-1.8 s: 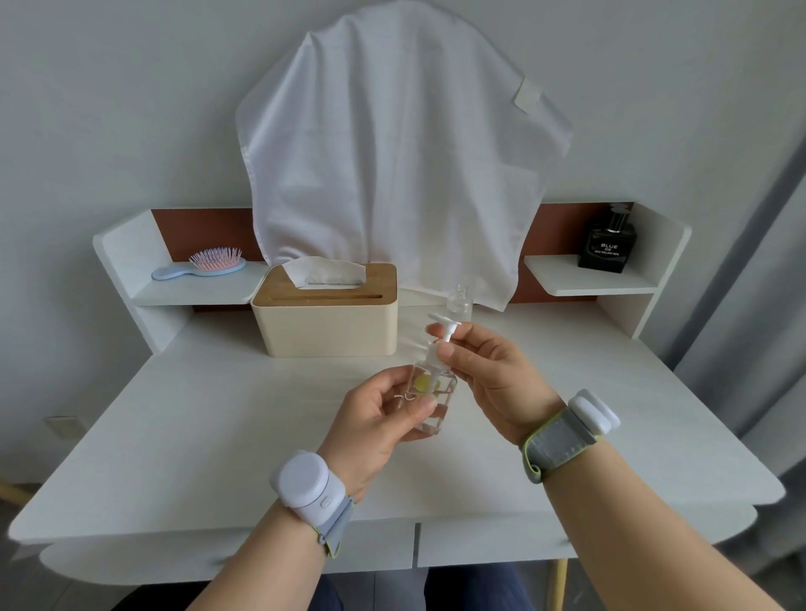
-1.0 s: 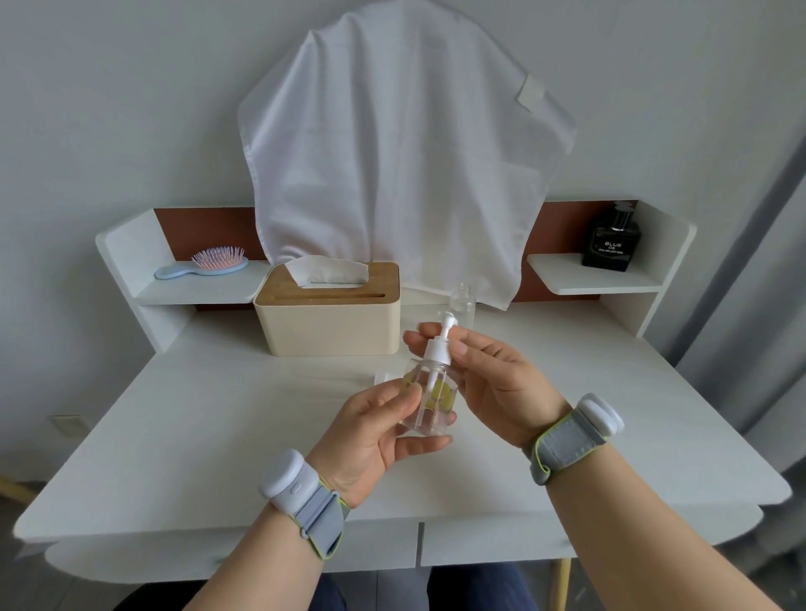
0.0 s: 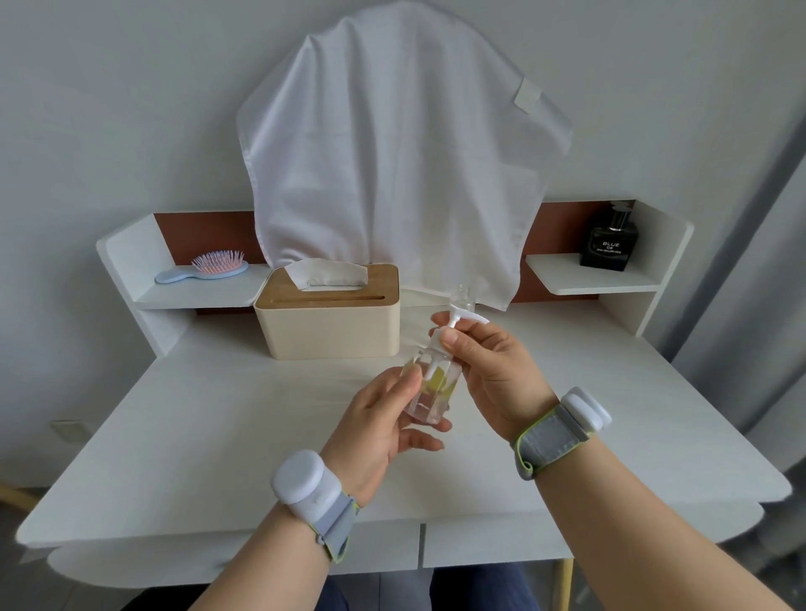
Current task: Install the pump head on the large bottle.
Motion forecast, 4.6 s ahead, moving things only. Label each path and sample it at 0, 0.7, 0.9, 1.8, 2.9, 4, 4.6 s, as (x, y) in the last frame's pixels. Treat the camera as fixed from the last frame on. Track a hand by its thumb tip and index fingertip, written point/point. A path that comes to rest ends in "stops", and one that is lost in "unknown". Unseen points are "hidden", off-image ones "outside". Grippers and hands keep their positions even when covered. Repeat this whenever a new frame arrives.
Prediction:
clear square bottle with yellow label: (431, 385) (411, 389) (405, 390) (412, 397) (601, 331) (554, 336) (552, 336)
white pump head: (453, 325) (439, 330) (431, 332) (420, 341) (624, 294) (560, 304) (559, 305)
left hand: (420, 368)/(438, 381) (410, 375)/(438, 387) (400, 377)/(421, 388) (410, 378)/(430, 411) (527, 393)/(540, 389) (514, 398)/(526, 389) (517, 385)/(529, 377)
right hand: (444, 336)/(433, 323) (429, 336)/(408, 320) (418, 342)/(405, 331) (421, 371)/(413, 334) (604, 327)/(606, 314) (552, 333)/(554, 313) (582, 319)/(608, 294)

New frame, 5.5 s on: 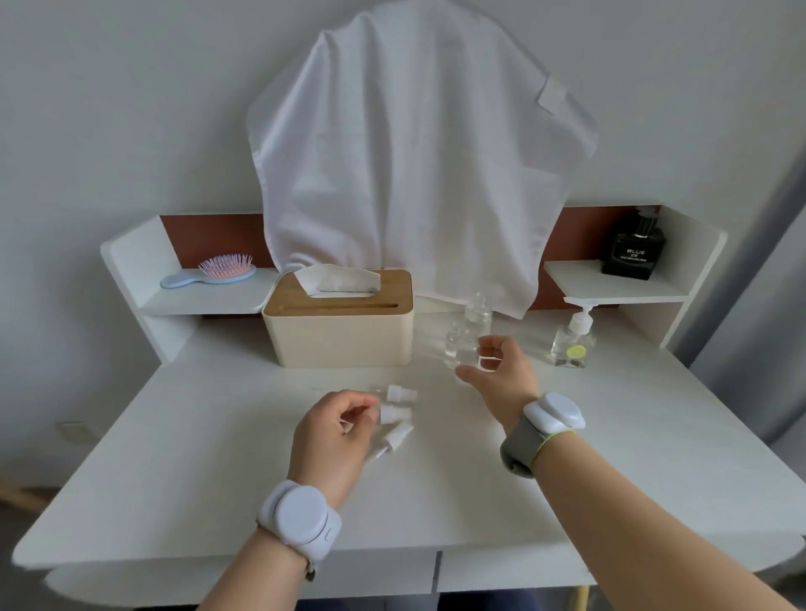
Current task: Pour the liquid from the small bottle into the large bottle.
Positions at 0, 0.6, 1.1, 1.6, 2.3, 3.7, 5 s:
small clear cylindrical bottle: (469, 360) (466, 364) (452, 386) (445, 403) (445, 404) (444, 391) (450, 412)
slim white spray head with tube: (397, 436) (397, 436) (397, 436) (397, 435) (426, 362) (455, 350) (480, 375)
left hand: (372, 411)/(382, 404) (364, 422)/(375, 415) (398, 425)/(394, 421) (397, 438)/(389, 429) (426, 372)/(414, 362) (451, 407)/(440, 377) (467, 418)/(467, 393)
right hand: (457, 365)/(478, 339) (454, 363)/(470, 351) (441, 387)/(457, 372) (434, 406)/(449, 389) (451, 347)/(448, 338) (454, 349)/(454, 336) (475, 378)/(468, 368)

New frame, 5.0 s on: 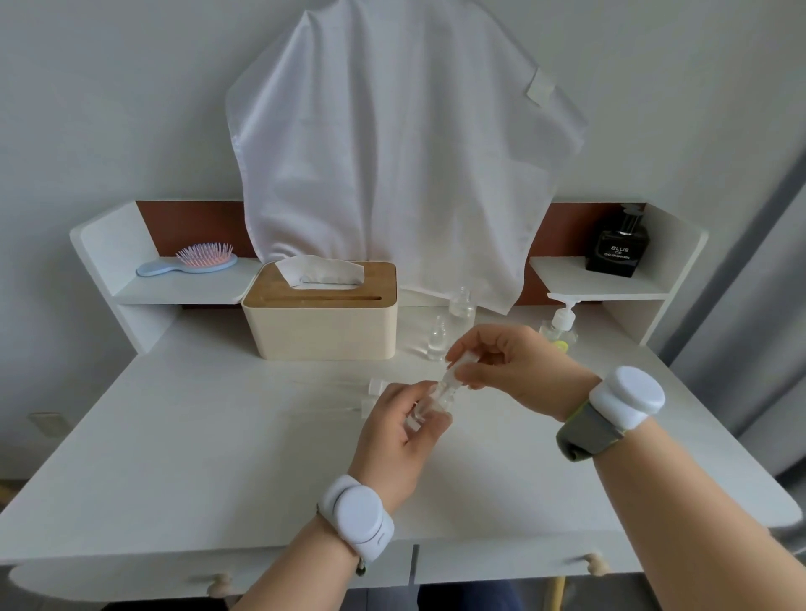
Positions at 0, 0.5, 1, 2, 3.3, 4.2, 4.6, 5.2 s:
small clear cylindrical bottle: (431, 406) (429, 406) (431, 408) (434, 408) (428, 409) (330, 376) (322, 386) (325, 391)
slim white spray head with tube: (461, 369) (455, 373) (455, 367) (479, 317) (439, 306) stops
wide white spray head with tube: (369, 406) (369, 406) (369, 406) (369, 406) (369, 406) (369, 406) (368, 409) (389, 370)
left hand: (447, 412)/(448, 388) (444, 410)/(439, 385) (447, 412)/(449, 388) (453, 422)/(440, 395) (445, 419)/(437, 391) (351, 382)/(336, 362) (341, 392)/(328, 369) (347, 397)/(334, 371)
right hand: (456, 372)/(450, 362) (446, 362)/(453, 356) (450, 368)/(444, 350) (460, 317)/(471, 308) (430, 299)/(435, 294) (394, 374)/(388, 362) (376, 410)/(374, 390) (400, 365)/(399, 358)

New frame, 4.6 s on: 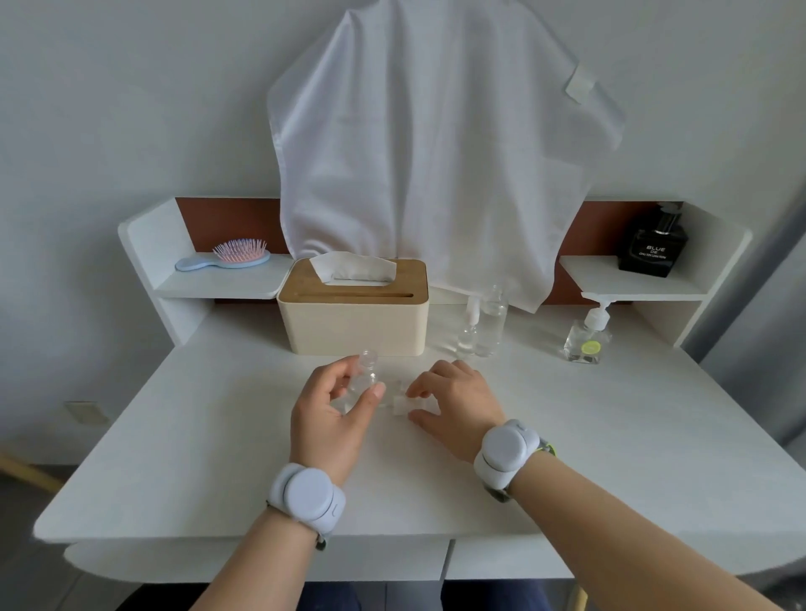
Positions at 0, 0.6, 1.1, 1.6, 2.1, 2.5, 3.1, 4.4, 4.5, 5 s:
small clear cylindrical bottle: (360, 380) (363, 386) (368, 390) (372, 392) (380, 402) (381, 398) stops
wide white spray head with tube: (407, 404) (432, 366) (463, 294) (438, 310) (401, 360) stops
left hand: (378, 387)/(366, 364) (383, 393)/(373, 366) (389, 397)/(379, 371) (390, 397)/(380, 372) (401, 402)/(392, 377) (397, 398)/(390, 374) (401, 397)/(395, 374) (401, 392)/(398, 372) (402, 396)/(397, 372) (404, 406)/(378, 361)
right hand: (410, 406)/(407, 387) (437, 362)/(435, 355) (474, 292)/(461, 274) (446, 304)/(428, 285) (410, 348)/(388, 341) (416, 346)/(393, 345) (417, 357)/(396, 357) (402, 367)/(399, 349) (396, 366)/(399, 357) (397, 378)/(399, 361)

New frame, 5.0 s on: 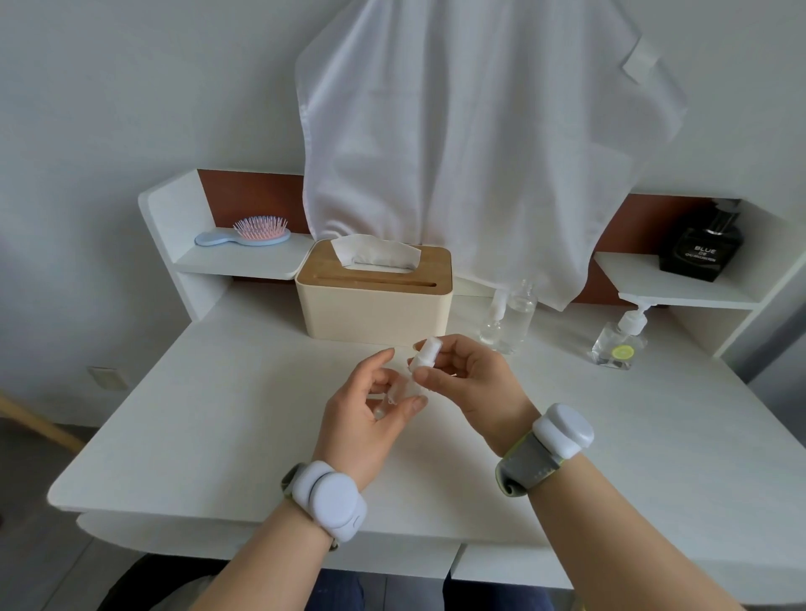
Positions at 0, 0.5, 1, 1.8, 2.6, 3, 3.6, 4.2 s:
small clear cylindrical bottle: (402, 392) (408, 383) (420, 371) (422, 373) (423, 377) (421, 378) (416, 370) (547, 348)
wide white spray head with tube: (426, 355) (428, 351) (443, 327) (446, 331) (441, 331) (437, 333) (437, 327) (575, 303)
left hand: (421, 401)/(396, 352) (424, 393)/(400, 355) (422, 392)/(419, 411) (423, 395)/(416, 412) (417, 391)/(428, 416) (428, 403)/(420, 420) (429, 395)/(411, 394) (539, 394)/(507, 363)
right hand: (415, 372)/(418, 354) (422, 366)/(413, 352) (450, 337)/(432, 322) (454, 334)/(435, 318) (446, 333)/(416, 333) (437, 333)/(416, 336) (439, 334)/(424, 334) (540, 334)/(550, 305)

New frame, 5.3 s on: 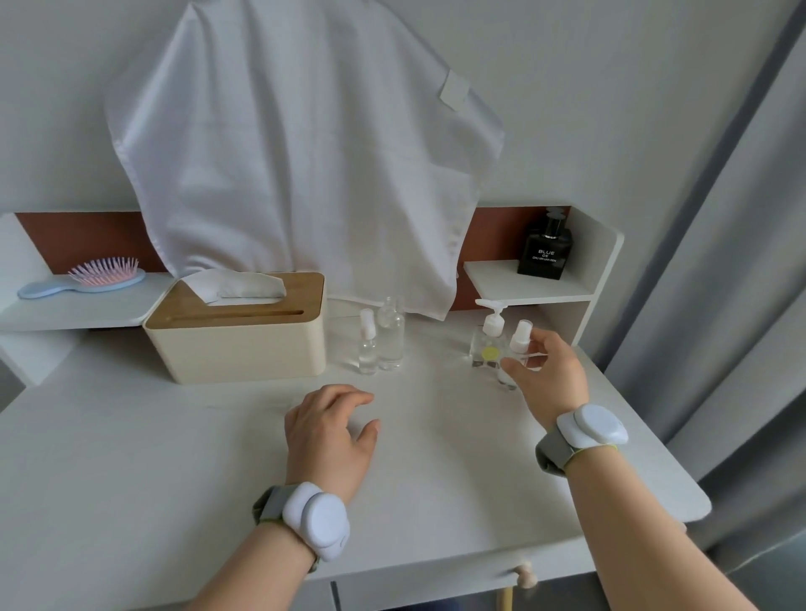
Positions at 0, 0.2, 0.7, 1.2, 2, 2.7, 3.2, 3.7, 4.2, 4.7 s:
slim white spray head with tube: (368, 324) (368, 324) (368, 324) (368, 324) (371, 331) (332, 334) (338, 357) (337, 362) (334, 373) (337, 375)
tiny clear bottle: (368, 355) (368, 355) (368, 355) (368, 355) (366, 352) (315, 379) (303, 405) (310, 410) stops
left hand: (374, 429)/(372, 404) (356, 422)/(353, 396) (281, 426)/(282, 396) (357, 367)/(342, 332) (371, 354)/(361, 355) (333, 381)/(322, 364) (320, 409)/(315, 393) (322, 411)/(321, 391) (325, 413)/(321, 394) (328, 416)/(324, 399)
right hand: (504, 361)/(521, 334) (500, 354)/(529, 318) (399, 324)/(409, 277) (390, 334)/(358, 304) (384, 332)/(364, 309) (332, 336)/(331, 316) (329, 366)/(336, 343) (339, 372)/(336, 330) (324, 380)/(329, 368) (342, 380)/(341, 345)

